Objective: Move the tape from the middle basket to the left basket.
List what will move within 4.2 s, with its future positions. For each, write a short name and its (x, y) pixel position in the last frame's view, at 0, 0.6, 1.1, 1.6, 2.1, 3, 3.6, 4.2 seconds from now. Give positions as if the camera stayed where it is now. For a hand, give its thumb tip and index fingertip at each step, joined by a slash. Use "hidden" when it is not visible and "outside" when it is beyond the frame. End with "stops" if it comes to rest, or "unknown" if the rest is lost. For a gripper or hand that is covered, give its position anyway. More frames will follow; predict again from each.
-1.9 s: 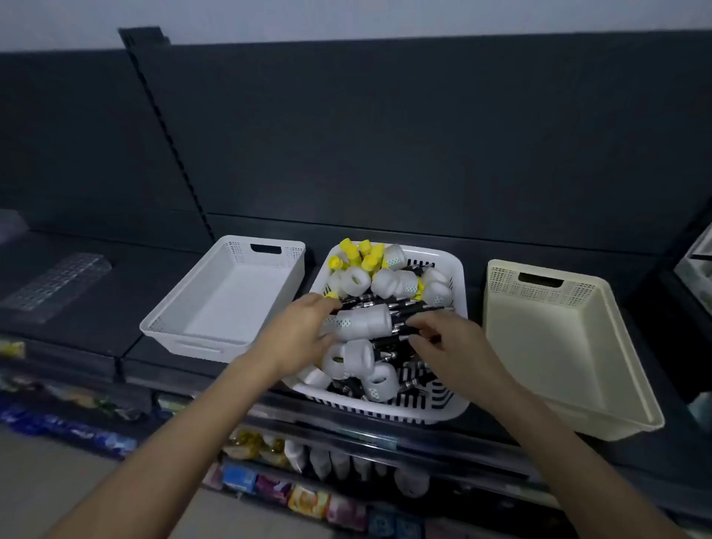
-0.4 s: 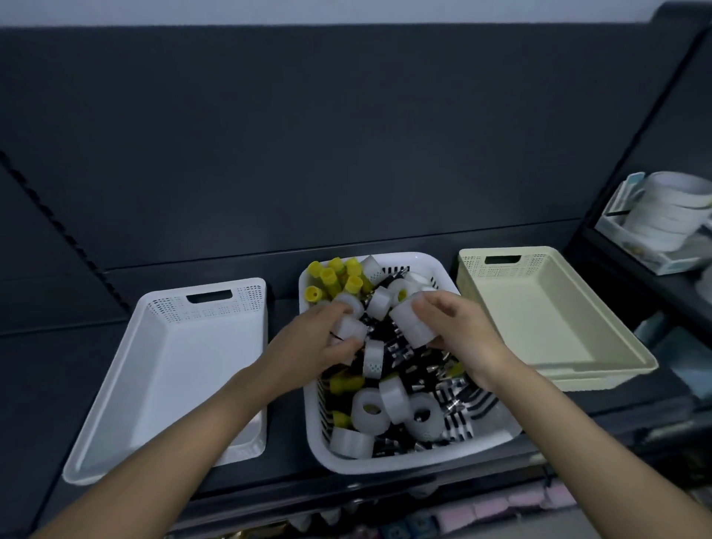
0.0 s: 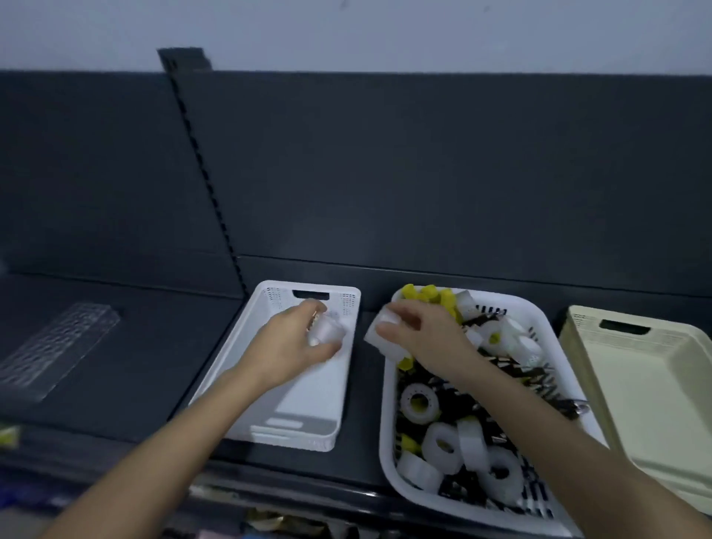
clear tape rolls: (327, 330) (283, 377) (276, 343) stops
clear tape rolls: (387, 333) (315, 365) (326, 370) (337, 376) stops
clear tape rolls: hidden (407, 338) (403, 341) (433, 339) (423, 332) (415, 332) (284, 362) (266, 378)
clear tape rolls: hidden (465, 341) (464, 342) (473, 340) (475, 336) (470, 315) (324, 342) hidden
left hand: (341, 338)/(326, 307) (283, 389)/(283, 346) (408, 350)/(412, 318) (436, 342)/(433, 330) (448, 344)/(426, 321) (433, 350)/(423, 316) (292, 380)/(281, 346) (372, 359)/(375, 322)
right hand: (376, 322)/(378, 311) (309, 365)/(313, 346) (469, 329)/(474, 335) (465, 350)/(474, 328) (468, 350)/(477, 325) (463, 333)/(472, 303) (317, 365)/(330, 338) (397, 339)/(399, 327)

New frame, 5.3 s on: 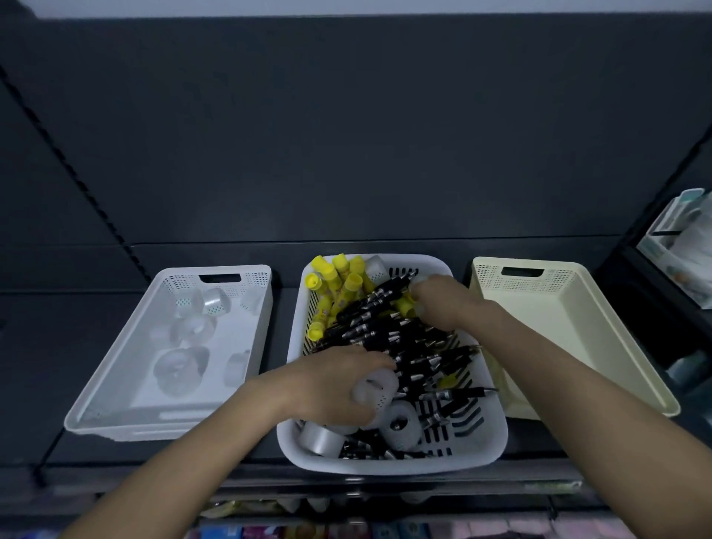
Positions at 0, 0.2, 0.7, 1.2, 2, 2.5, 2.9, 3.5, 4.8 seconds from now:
clear tape rolls: (375, 392) (379, 391) (348, 341) (308, 314) (191, 342) (192, 361) stops
clear tape rolls: (419, 283) (419, 280) (405, 281) (389, 282) (231, 334) (227, 351) stops
clear tape rolls: hidden hidden (343, 409) (343, 409) (343, 409) (343, 409) (351, 408) (347, 421) (354, 329)
clear tape roll: (400, 425) (400, 425) (400, 425) (400, 425) (400, 425) (400, 425) (401, 426) (403, 420) (378, 269)
left hand: (376, 407)/(400, 360) (381, 421)/(399, 367) (368, 364)/(362, 314) (331, 332)/(318, 288) (206, 362)/(194, 315) (307, 392)/(320, 348) (361, 428)/(326, 402) (347, 439)/(359, 419) (366, 346)/(357, 306)
right hand: (428, 303)/(424, 305) (426, 306)/(421, 303) (423, 296)/(410, 295) (390, 254)/(378, 250) (219, 309)/(212, 313) (339, 322)/(330, 319) (390, 401)/(377, 379) (403, 435)/(376, 408) (375, 285)/(378, 246)

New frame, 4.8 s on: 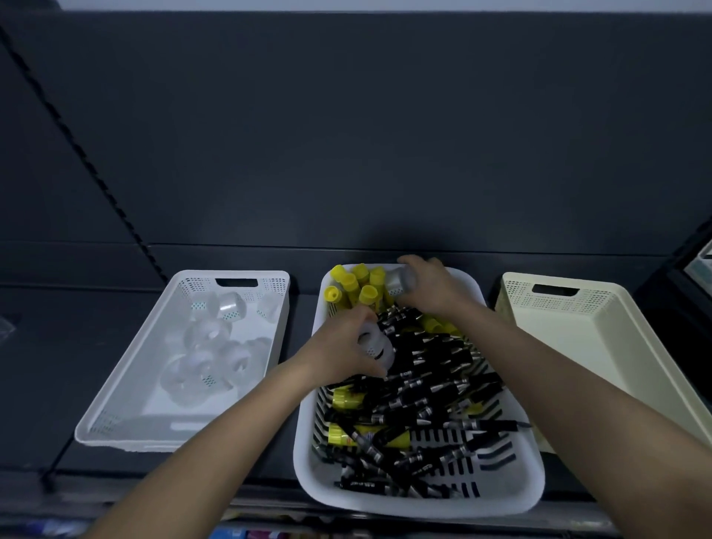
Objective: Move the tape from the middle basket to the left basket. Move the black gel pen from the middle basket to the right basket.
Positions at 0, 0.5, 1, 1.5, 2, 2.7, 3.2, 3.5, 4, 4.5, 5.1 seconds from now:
clear tape rolls: (375, 346) (318, 317) (184, 332) hidden hidden hidden hidden hidden hidden hidden hidden
clear tape roll: (400, 281) (393, 261) (235, 315) hidden hidden hidden hidden hidden hidden hidden hidden
clear tape roll: (394, 282) (381, 257) (224, 316) hidden hidden hidden hidden hidden hidden hidden hidden
bunch of black gel pens: hidden hidden hidden hidden (387, 343) (397, 324) (357, 328) (355, 330) (350, 327) (362, 306) (562, 309)
bunch of black gel pens: hidden hidden hidden hidden hidden (433, 351) (395, 355) (390, 353) (392, 341) (420, 297) (597, 310)
left hand: (388, 367)/(379, 322) (330, 332)/(319, 291) (198, 348)/(184, 319) (252, 340)/(251, 300) (396, 378)/(399, 340) (388, 339)/(379, 323) (360, 328)/(356, 326) (360, 330)/(359, 328) (356, 325)/(357, 324) (364, 293)/(362, 295) (541, 291)/(534, 286)
right hand: (397, 298)/(401, 257) (369, 271)/(385, 238) (223, 332)/(227, 296) (299, 323)/(300, 303) (443, 350)/(439, 332) (452, 335)/(440, 318) (417, 387)/(389, 335) (404, 384)/(396, 346) (404, 387)/(412, 373) (430, 314)/(433, 314) (560, 310)/(562, 308)

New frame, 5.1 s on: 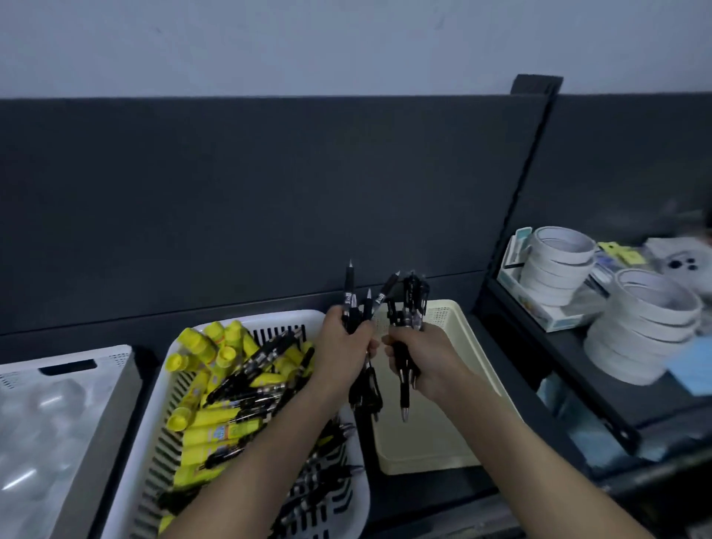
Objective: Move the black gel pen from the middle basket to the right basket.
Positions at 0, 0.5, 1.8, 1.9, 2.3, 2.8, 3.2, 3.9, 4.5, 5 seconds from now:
bunch of black gel pens: (359, 339) (412, 378) (383, 378) (383, 378) (383, 378) (383, 378) hidden hidden hidden hidden
bunch of black gel pens: (406, 331) (435, 375) (422, 364) (422, 364) (422, 364) (422, 364) hidden hidden hidden hidden
bunch of black gel pens: (254, 368) (254, 368) (256, 340) (243, 341) (197, 357) (195, 365) (339, 351) (402, 386) hidden hidden
bunch of black gel pens: hidden (288, 391) (290, 390) (287, 398) (265, 404) (280, 316) (395, 333) (437, 380) hidden hidden
bunch of black gel pens: hidden hidden hidden hidden (260, 440) (260, 440) (260, 440) (260, 440) (299, 427) (289, 426)
left hand: (366, 322)/(361, 318) (422, 364)/(412, 357) (253, 355)/(247, 354) (240, 354)/(234, 358) (204, 376)/(196, 382) (209, 362)/(213, 365) (349, 326)/(353, 334) (414, 359)/(415, 357) (294, 446)/(293, 388) (281, 448)/(266, 441)
right hand: (389, 336)/(388, 334) (427, 378)/(420, 376) (304, 371)/(292, 353) (298, 389)/(288, 376) (280, 406)/(280, 385) (275, 334)/(279, 332) (376, 324)/(376, 329) (437, 361)/(431, 350) (353, 360)/(342, 349) (334, 369)/(321, 358)

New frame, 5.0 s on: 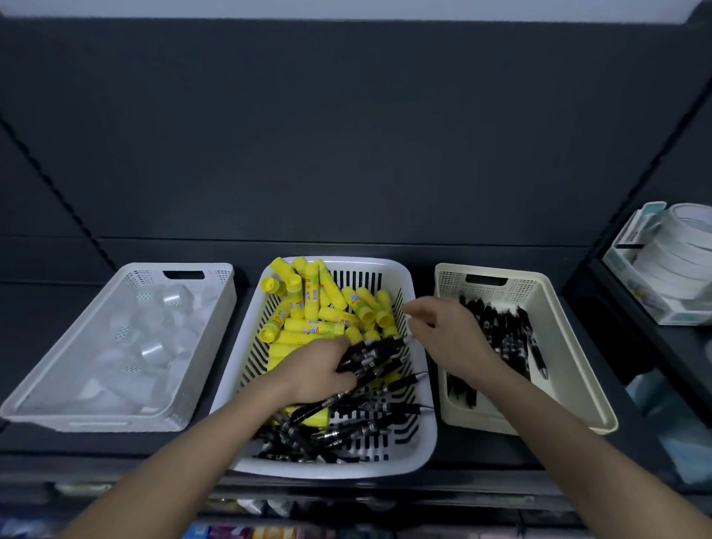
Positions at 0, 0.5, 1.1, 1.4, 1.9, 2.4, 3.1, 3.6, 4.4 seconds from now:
bunch of black gel pens: (362, 358) (291, 309) (256, 295) (254, 273) (417, 293) (477, 335) hidden hidden hidden
bunch of black gel pens: (373, 400) (350, 390) (336, 390) (357, 343) (480, 312) (510, 346) hidden hidden hidden
bunch of black gel pens: hidden (291, 443) (291, 443) (291, 443) (291, 443) (291, 443) (291, 443) (298, 441) (307, 435)
bunch of black gel pens: hidden hidden (362, 426) (362, 426) (362, 426) (362, 426) (362, 426) (342, 432) (338, 360)
left hand: (351, 376)/(338, 367) (308, 297)/(303, 308) (276, 273)/(268, 289) (276, 250)/(266, 265) (437, 254)/(431, 273) (495, 302)/(491, 309) (383, 338)/(372, 338) (289, 444)/(304, 402) (299, 416)/(315, 413)
right hand: (411, 315)/(399, 303) (357, 396)/(346, 374) (363, 369)/(346, 367) (375, 333)/(354, 327) (456, 297)/(455, 299) (519, 334)/(505, 323) (413, 330)/(403, 323) (354, 444)/(347, 383) (366, 364)/(365, 362)

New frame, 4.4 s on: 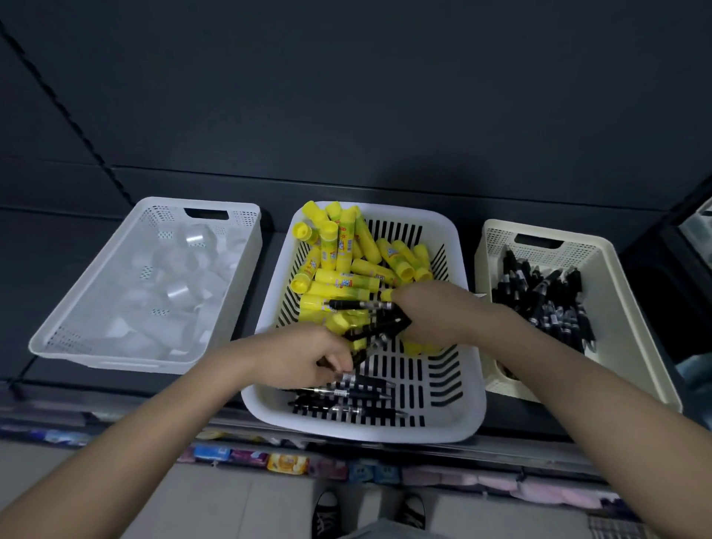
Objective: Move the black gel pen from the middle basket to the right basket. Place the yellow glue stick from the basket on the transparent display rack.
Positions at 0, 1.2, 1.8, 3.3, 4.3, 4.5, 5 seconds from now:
bunch of black gel pens: (339, 389) (402, 303) (519, 314) hidden hidden hidden hidden
bunch of black gel pens: (376, 318) (500, 249) (576, 310) hidden hidden hidden hidden
pile of yellow glue sticks: (350, 276) (350, 276) (350, 276) (354, 318) stops
left hand: (335, 372)/(351, 370) (440, 286)/(427, 300) (543, 293)/(549, 289) (353, 315)/(376, 291) (304, 277)/(287, 261) (296, 269)/(284, 284) (274, 271)/(276, 283)
right hand: (407, 324)/(406, 322) (485, 270)/(492, 261) (570, 312)/(561, 303) (382, 321)/(370, 299) (436, 294)/(445, 264) (443, 294)/(462, 268) (475, 266)/(467, 272)

